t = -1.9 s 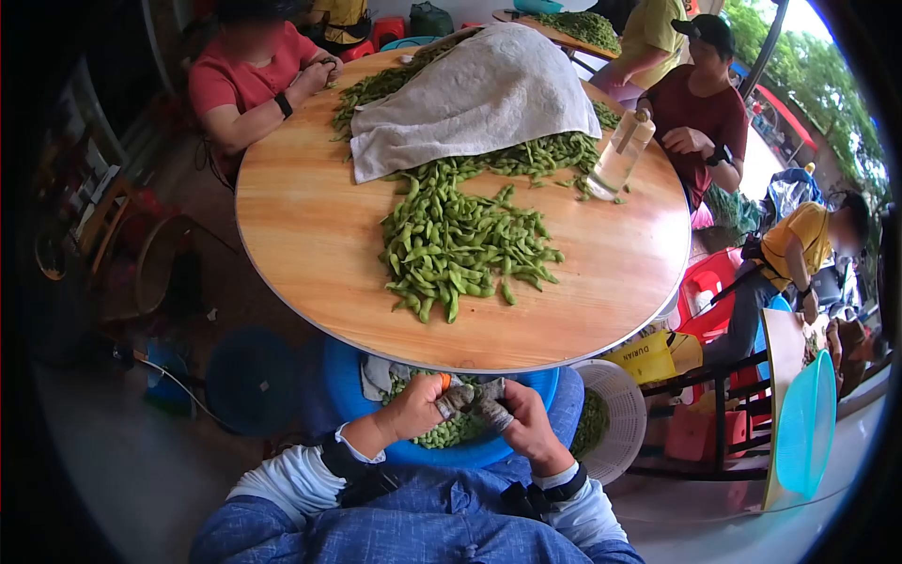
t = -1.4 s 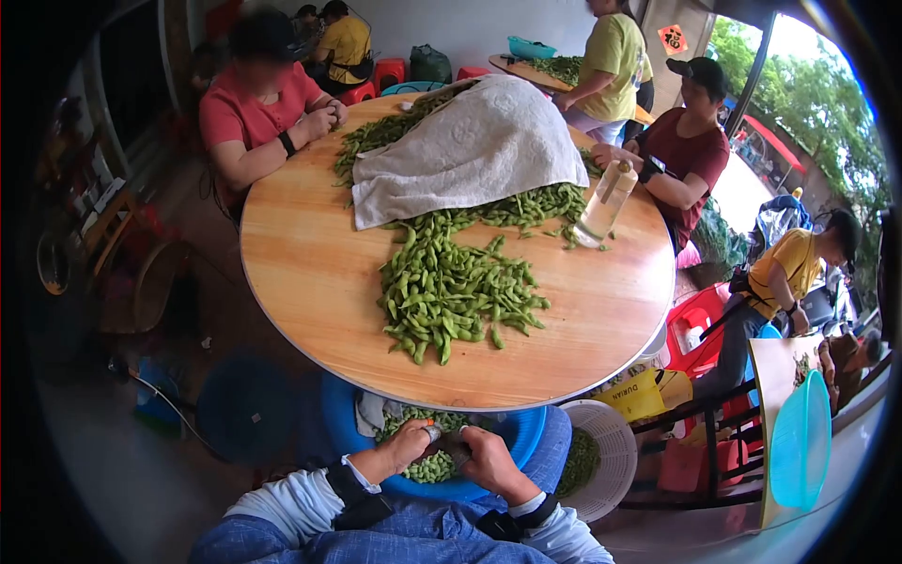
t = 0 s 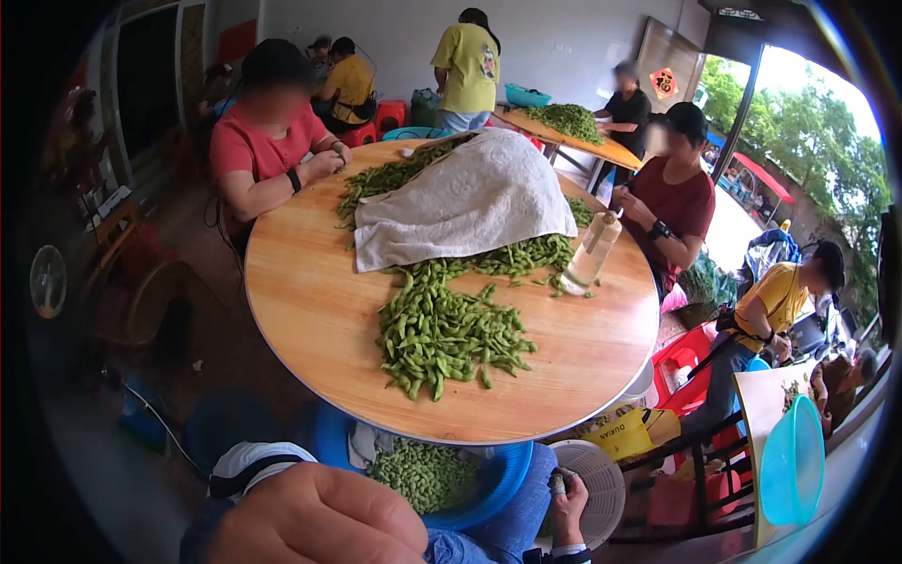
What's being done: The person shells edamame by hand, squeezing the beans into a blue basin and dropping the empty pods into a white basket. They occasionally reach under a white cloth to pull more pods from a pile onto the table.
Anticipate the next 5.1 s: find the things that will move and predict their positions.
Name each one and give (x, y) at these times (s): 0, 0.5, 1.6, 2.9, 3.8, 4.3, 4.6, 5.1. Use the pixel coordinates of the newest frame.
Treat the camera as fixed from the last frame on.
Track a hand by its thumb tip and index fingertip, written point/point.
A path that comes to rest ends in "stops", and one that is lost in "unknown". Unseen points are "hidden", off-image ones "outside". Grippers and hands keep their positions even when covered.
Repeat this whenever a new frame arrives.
green edamame pod: hidden hidden (461, 452) (454, 464) (436, 472) (435, 469) (438, 467) (587, 479)
right hand: (556, 479)/(555, 473) (544, 477)/(543, 473) (478, 461)/(467, 452) (471, 469)/(458, 457) (451, 476)/(447, 472) (447, 468)/(445, 464) (444, 471)/(444, 469) (587, 480)/(588, 470)

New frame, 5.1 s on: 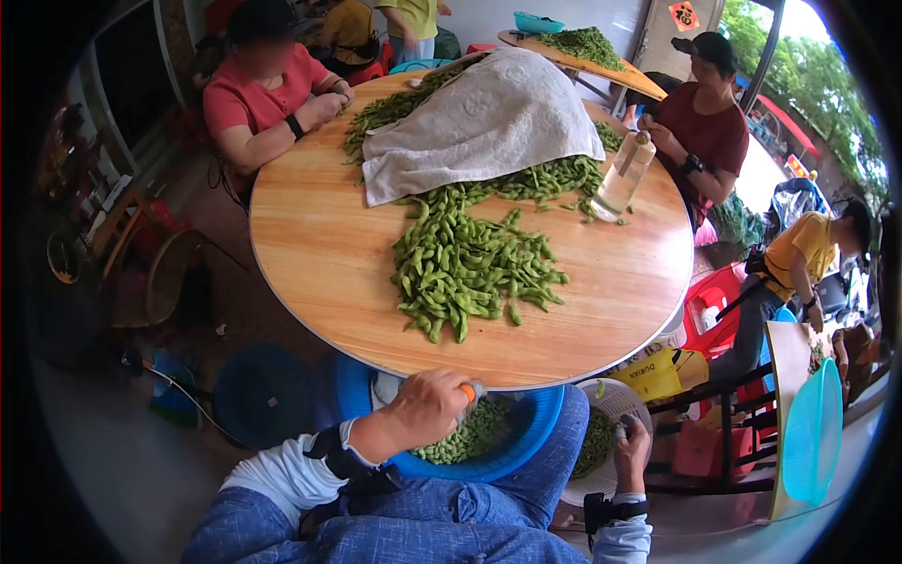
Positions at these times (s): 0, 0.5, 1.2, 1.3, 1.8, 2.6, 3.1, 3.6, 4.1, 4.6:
green edamame pod: hidden hidden (483, 362) (488, 378) (489, 390) (477, 401) (469, 415) (455, 414) (452, 414) (472, 414)
left hand: (464, 407)/(472, 393) (493, 292)/(499, 284) (477, 376)/(482, 349) (454, 385)/(469, 371) (457, 402)/(466, 386) (465, 411)/(469, 395) (465, 425)/(448, 424) (447, 416)/(452, 422) (448, 414)/(457, 416) (445, 430)/(453, 422)
right hand: (620, 428)/(622, 417) (571, 418)/(570, 409) (509, 369)/(499, 357) (503, 382)/(494, 369) (507, 397)/(494, 393) (489, 409)/(478, 396) (475, 424)/(469, 415) (451, 419)/(452, 415) (460, 417)/(461, 412) (478, 418)/(479, 417)

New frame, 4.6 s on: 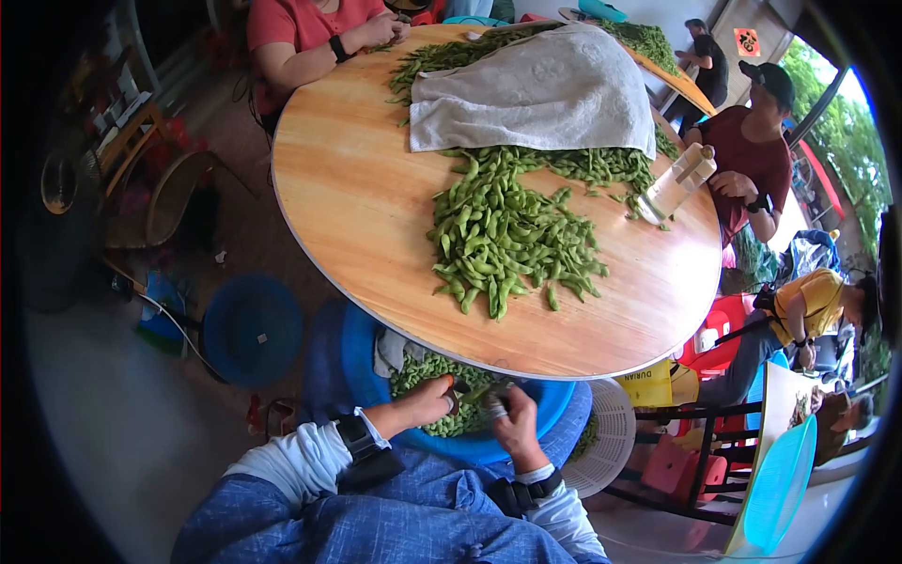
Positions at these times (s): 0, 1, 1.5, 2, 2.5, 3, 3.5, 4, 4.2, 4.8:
green edamame pod: hidden (520, 348) (523, 375) (518, 382) (504, 388) (498, 386) (476, 395) (481, 396) (477, 397) (608, 434)
green edamame pod: (551, 298) (551, 298) (551, 298) (551, 298) (551, 298) (551, 298) (551, 298) (551, 298) (551, 298) (539, 334)
left hand: (451, 405)/(460, 397) (516, 332)/(511, 330) (516, 377)/(516, 354) (508, 386)/(513, 367) (507, 395)/(503, 388) (487, 378)/(499, 391) (468, 398)/(478, 395) (470, 401)/(483, 391) (469, 405)/(481, 394) (574, 337)/(564, 319)
right hand: (492, 400)/(493, 399) (542, 371)/(530, 356) (534, 386)/(521, 381) (524, 393)/(517, 387) (513, 400)/(505, 386) (509, 399)/(500, 384) (490, 411)/(488, 401) (490, 406)/(494, 407) (488, 406)/(490, 407) (606, 429)/(603, 427)

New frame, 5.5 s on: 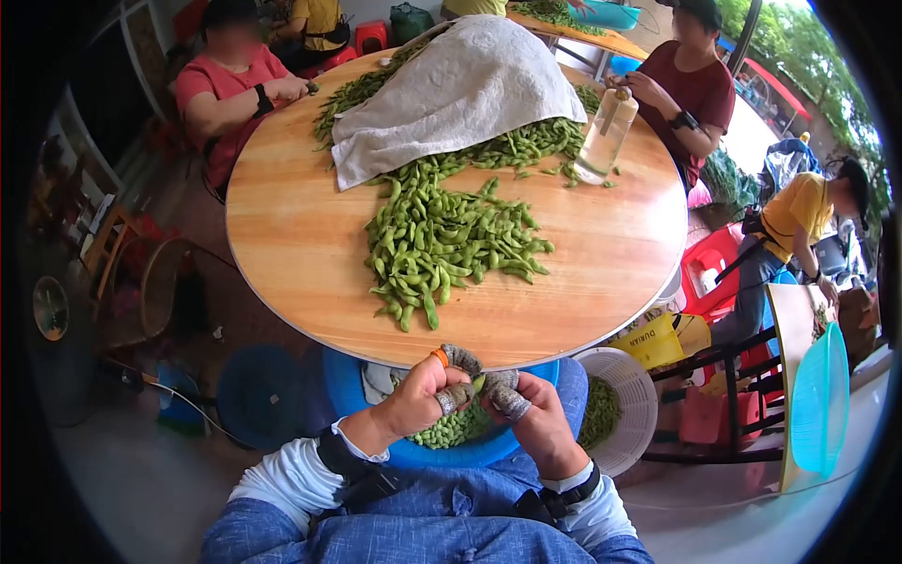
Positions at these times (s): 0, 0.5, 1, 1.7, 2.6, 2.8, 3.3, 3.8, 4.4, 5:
green edamame pod: (476, 385) (477, 391) (471, 390) (464, 395) (460, 404) (460, 401) (452, 410) (601, 390) hidden hidden
left hand: (474, 392)/(475, 378) (477, 394)/(472, 406) (470, 407)/(458, 401) (453, 389)/(465, 393) (454, 416)/(455, 400) (461, 413)/(468, 401) (441, 413)/(450, 407) (453, 393)/(449, 382) (442, 302)/(443, 300) (446, 300)/(445, 300)
right hand: (496, 388)/(486, 387) (488, 395)/(478, 387) (482, 394)/(476, 381) (477, 399)/(466, 383) (469, 408)/(461, 398) (471, 407)/(461, 397) (458, 418)/(462, 416) (611, 393)/(607, 389) (540, 398)/(536, 382) (519, 394)/(513, 383)

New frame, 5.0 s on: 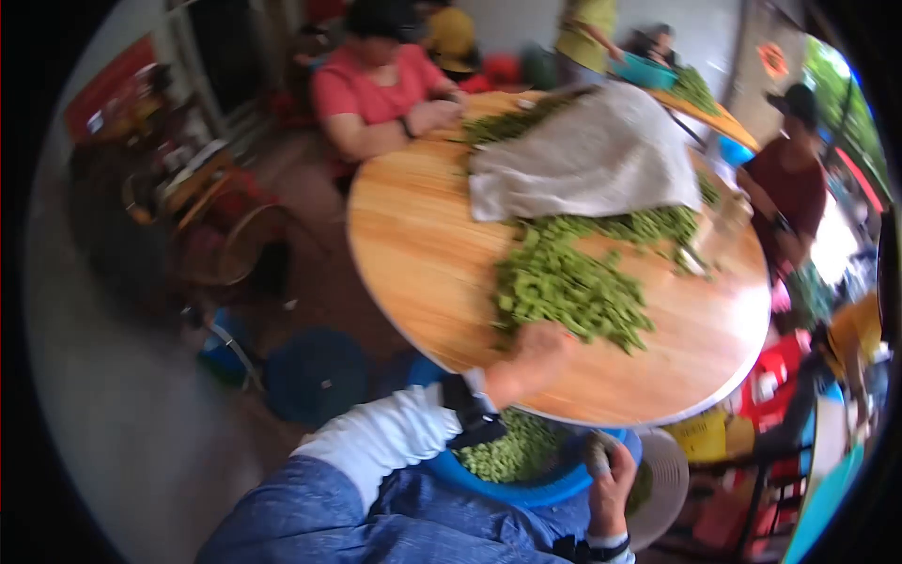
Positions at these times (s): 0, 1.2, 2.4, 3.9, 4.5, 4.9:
green edamame pod: hidden (560, 423) (555, 436) (563, 436) (523, 443) (522, 456)
left hand: (557, 350)/(555, 350) (553, 440)/(563, 433) (537, 449)/(546, 435) (520, 450)/(528, 441) (521, 428)/(525, 436) (516, 456)/(516, 456)
right hand: (595, 448)/(592, 437) (575, 430)/(571, 417) (568, 442)/(563, 428) (567, 446)/(557, 434) (529, 457)/(536, 448) (526, 457)/(523, 453)

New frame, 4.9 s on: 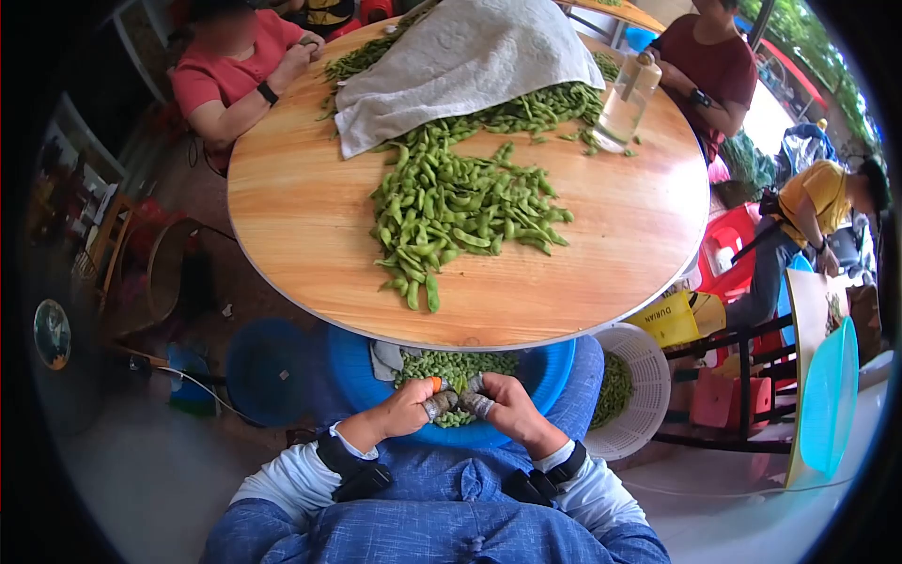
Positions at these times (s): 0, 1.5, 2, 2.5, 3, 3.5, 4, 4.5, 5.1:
green edamame pod: (459, 400) (524, 372) hidden hidden hidden hidden hidden hidden hidden
green edamame pod: hidden hidden hidden (492, 370) (485, 375) (469, 374) (463, 387) (460, 388) (626, 375)
left hand: (453, 403)/(455, 402) (509, 381)/(508, 367) (453, 266)/(452, 261) (478, 364)/(480, 365) (472, 373)/(472, 371) (452, 387)/(466, 369) (457, 389)/(461, 386) (447, 383)/(456, 378) (433, 270)/(435, 255)
right hand: (462, 402)/(459, 397) (546, 381)/(541, 359) (610, 386)/(606, 379) (507, 377)/(495, 367) (492, 383)/(483, 372) (483, 381)/(474, 368) (469, 393)/(465, 387) (469, 403)/(471, 394) (623, 380)/(622, 375)

